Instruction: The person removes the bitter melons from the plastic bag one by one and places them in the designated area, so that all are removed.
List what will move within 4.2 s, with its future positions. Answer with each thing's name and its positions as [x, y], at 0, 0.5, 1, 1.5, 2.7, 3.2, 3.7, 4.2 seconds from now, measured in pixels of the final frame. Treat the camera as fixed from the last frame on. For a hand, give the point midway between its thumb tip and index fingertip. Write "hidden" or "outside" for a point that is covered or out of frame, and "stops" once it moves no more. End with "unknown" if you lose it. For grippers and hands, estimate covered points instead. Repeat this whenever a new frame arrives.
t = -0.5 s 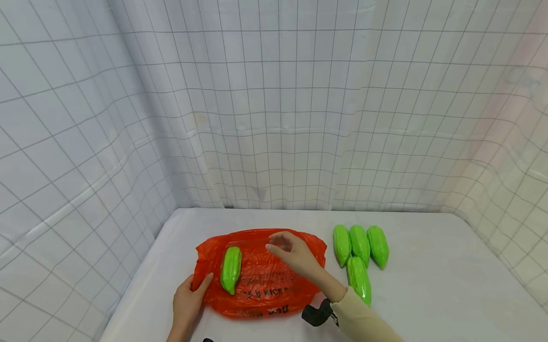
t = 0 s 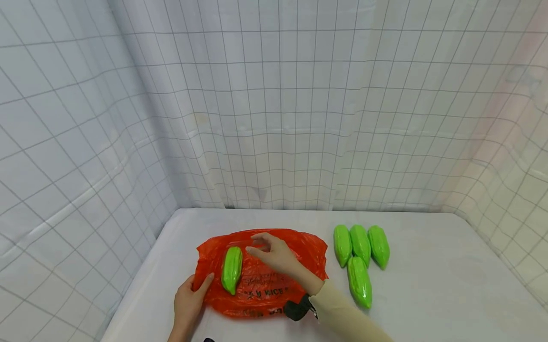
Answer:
green bitter melon: [232, 269] [232, 269] [232, 269] [231, 270] [235, 268] [242, 262] [249, 254] [262, 245]
right hand: [240, 245] [232, 250] [228, 252] [227, 251] [229, 252] [236, 246] [242, 237] [256, 227]

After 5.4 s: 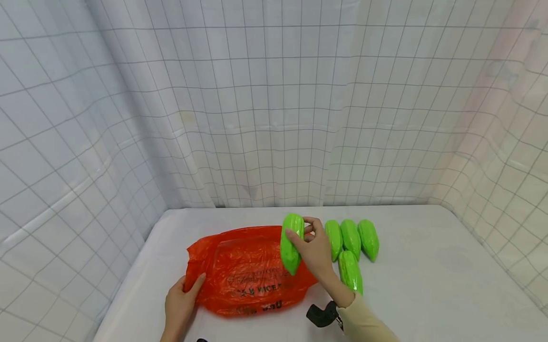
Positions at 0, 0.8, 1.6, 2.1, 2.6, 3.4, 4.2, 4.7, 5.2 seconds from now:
green bitter melon: [292, 243] [321, 247] [350, 254] [368, 260] [373, 273] [372, 276] stops
right hand: [284, 225] [312, 231] [340, 237] [357, 243] [360, 256] stops

